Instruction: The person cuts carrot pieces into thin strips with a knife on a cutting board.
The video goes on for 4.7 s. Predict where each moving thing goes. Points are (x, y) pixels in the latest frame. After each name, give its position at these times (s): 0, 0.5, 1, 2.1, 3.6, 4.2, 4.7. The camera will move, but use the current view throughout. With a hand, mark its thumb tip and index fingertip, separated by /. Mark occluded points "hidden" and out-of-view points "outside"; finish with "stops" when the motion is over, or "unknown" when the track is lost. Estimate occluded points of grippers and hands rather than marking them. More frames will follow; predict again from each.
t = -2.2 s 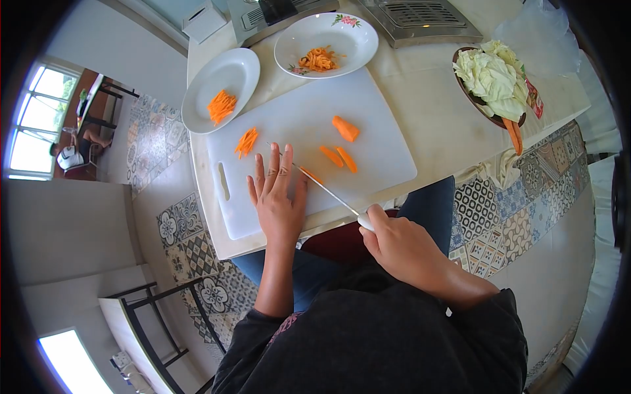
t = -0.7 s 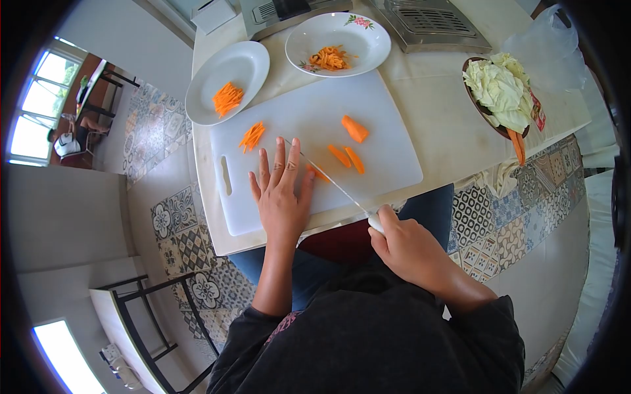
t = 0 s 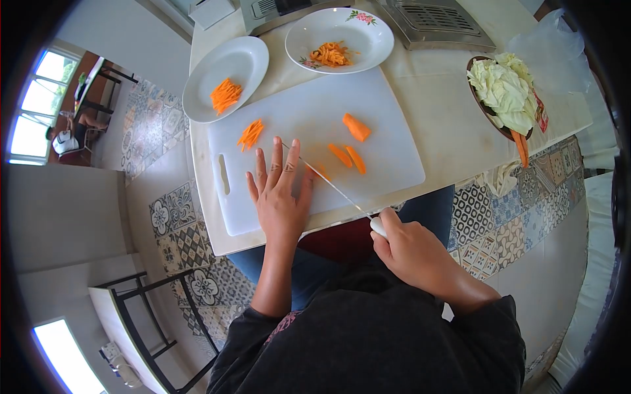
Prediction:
white-handled kitchen knife: (353, 203) (355, 204) (357, 200) (357, 190) (361, 194) (366, 191) (349, 199)
thin carrot slice: (319, 172) (320, 173) (321, 172) hidden (307, 175) (318, 181) (316, 180)
left hand: (308, 174)/(295, 142) (306, 177)/(295, 144) (307, 176)/(296, 145) (326, 184)/(326, 162) (303, 178)/(301, 169) (312, 190)/(314, 181) (309, 182)/(300, 158)
right hand: (374, 236)/(387, 227) (377, 236)/(390, 226) (379, 227)/(391, 220) (386, 224)/(396, 207) (390, 239)/(390, 225) (391, 231)/(401, 223) (371, 241)/(387, 236)

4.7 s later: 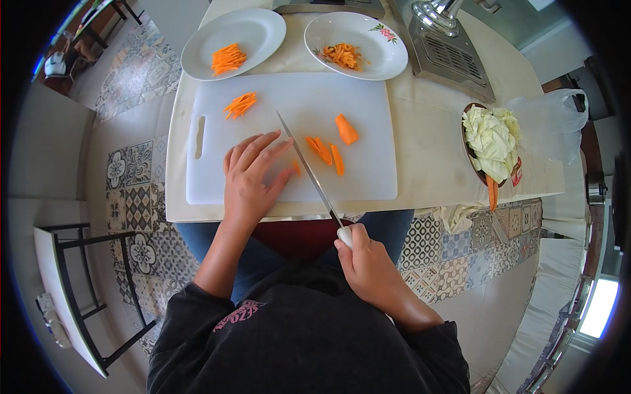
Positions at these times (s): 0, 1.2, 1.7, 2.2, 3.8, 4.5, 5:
white-handled kitchen knife: (322, 196) (315, 200) (305, 191) (321, 201) (375, 193) (372, 194) (371, 188)
left hand: (286, 169)/(287, 142) (285, 172)/(290, 141) (278, 168)/(270, 129) (276, 183)/(296, 163) (293, 181)/(292, 178) (220, 80)/(217, 69) unknown
right hand: (335, 242)/(350, 241) (323, 244)/(339, 244) (319, 235)/(333, 230) (341, 240)/(352, 225) (382, 242)/(391, 235) (379, 245)/(388, 236) unknown

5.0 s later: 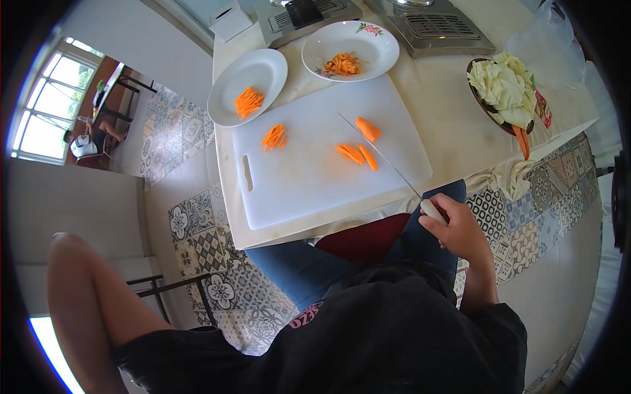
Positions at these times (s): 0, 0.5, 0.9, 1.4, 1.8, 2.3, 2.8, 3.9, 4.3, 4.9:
white-handled kitchen knife: (404, 173) (400, 168) (401, 168) (402, 176) (378, 190) (371, 188) (364, 191) (359, 178) (359, 181) (345, 180)
thin carrot slice: hidden (344, 152) (344, 152) (344, 152) (331, 166) (331, 166) (330, 167) (323, 160) (321, 158) (315, 162)

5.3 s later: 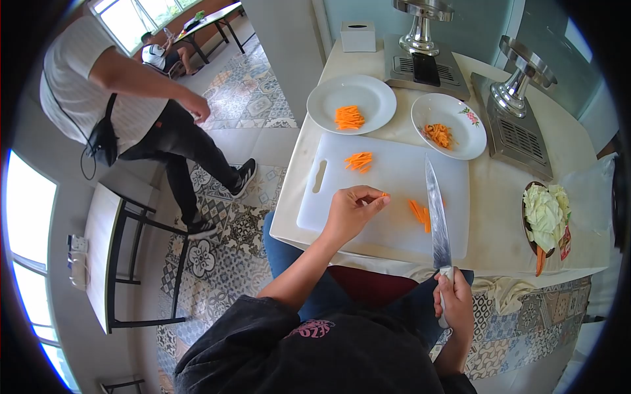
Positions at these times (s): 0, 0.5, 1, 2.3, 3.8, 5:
white-handled kitchen knife: (440, 238) (456, 249) (456, 246) (461, 248) (423, 253) (424, 257)
thin carrot slice: (385, 198) (362, 170) hidden hidden hidden hidden
thin carrot slice: (416, 211) (416, 211) (416, 211) (415, 211) (399, 211) (401, 208)
left hand: (386, 199)/(384, 199) (362, 173)/(355, 171) (355, 159)/(357, 155) (404, 211)/(406, 204) (388, 203)/(393, 203) (386, 199)/(396, 193)
right hand: (441, 275)/(437, 282) (456, 283)/(458, 290) (455, 282)/(457, 289) (459, 288)/(461, 290) (433, 289)/(440, 291) (432, 285)/(444, 286)

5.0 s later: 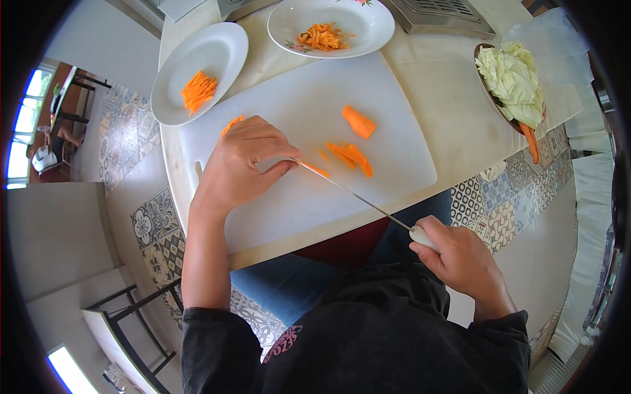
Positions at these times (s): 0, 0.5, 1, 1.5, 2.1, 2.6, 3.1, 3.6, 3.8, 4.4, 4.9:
white-handled kitchen knife: (383, 212) (379, 208) (378, 209) (380, 210) (384, 203) (358, 215) (388, 206) (382, 217) (382, 219) (402, 216) (414, 216)
thin carrot slice: (314, 169) (314, 169) (316, 169) (316, 169) (315, 169) (290, 166) (305, 176) (322, 187) (321, 190) (298, 201) (301, 199)
left hand: (289, 168)/(296, 154) (273, 157)/(291, 152) (280, 156)/(297, 155) (273, 155)/(294, 156) (272, 135)/(273, 127) (299, 170)/(292, 168) (307, 181)/(298, 193) (302, 175)/(303, 166) (302, 186)/(308, 179) (285, 192)/(279, 173) (313, 179)/(310, 170)
right hand: (412, 247)/(428, 238) (410, 242)/(422, 230) (409, 242)/(420, 230) (413, 246)/(426, 233) (410, 233)/(417, 233) (386, 250)/(391, 256) (411, 249)/(419, 239) (412, 254)/(422, 235) (412, 256)/(422, 237) (432, 257)/(440, 238) (440, 258)/(447, 243)

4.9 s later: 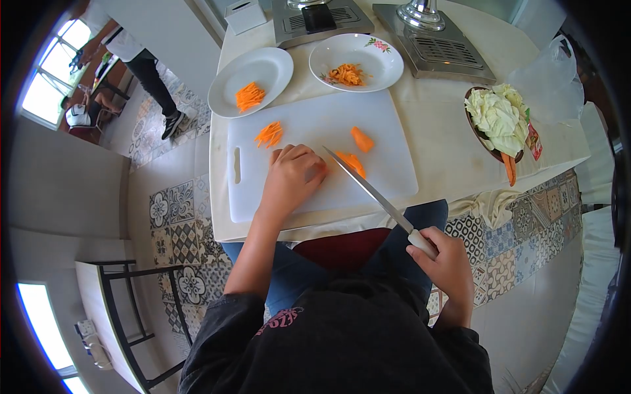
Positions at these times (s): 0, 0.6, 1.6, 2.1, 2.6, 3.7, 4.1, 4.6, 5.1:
white-handled kitchen knife: (392, 212) (395, 209) (372, 203) (371, 200) (370, 195) (370, 204) (370, 196) (357, 204) (353, 207)
thin carrot slice: (310, 185) (312, 183) (312, 181) (312, 181) (312, 181) (316, 181) (318, 174) stops
left hand: (321, 174)/(320, 166) (308, 188)/(308, 178) (313, 186)/(309, 153) (313, 187)/(315, 156) (315, 185)/(315, 152) (303, 181)/(307, 176) (305, 177)/(307, 170) (312, 186)/(313, 178) (311, 185)/(312, 179)
right hand: (410, 249)/(420, 240) (420, 236)/(427, 231) (394, 231)/(402, 222) (393, 226)/(401, 219) (393, 219)/(403, 217) (391, 231)/(400, 228) (393, 227)/(405, 229) (381, 231)/(394, 233) (374, 236)/(386, 236)

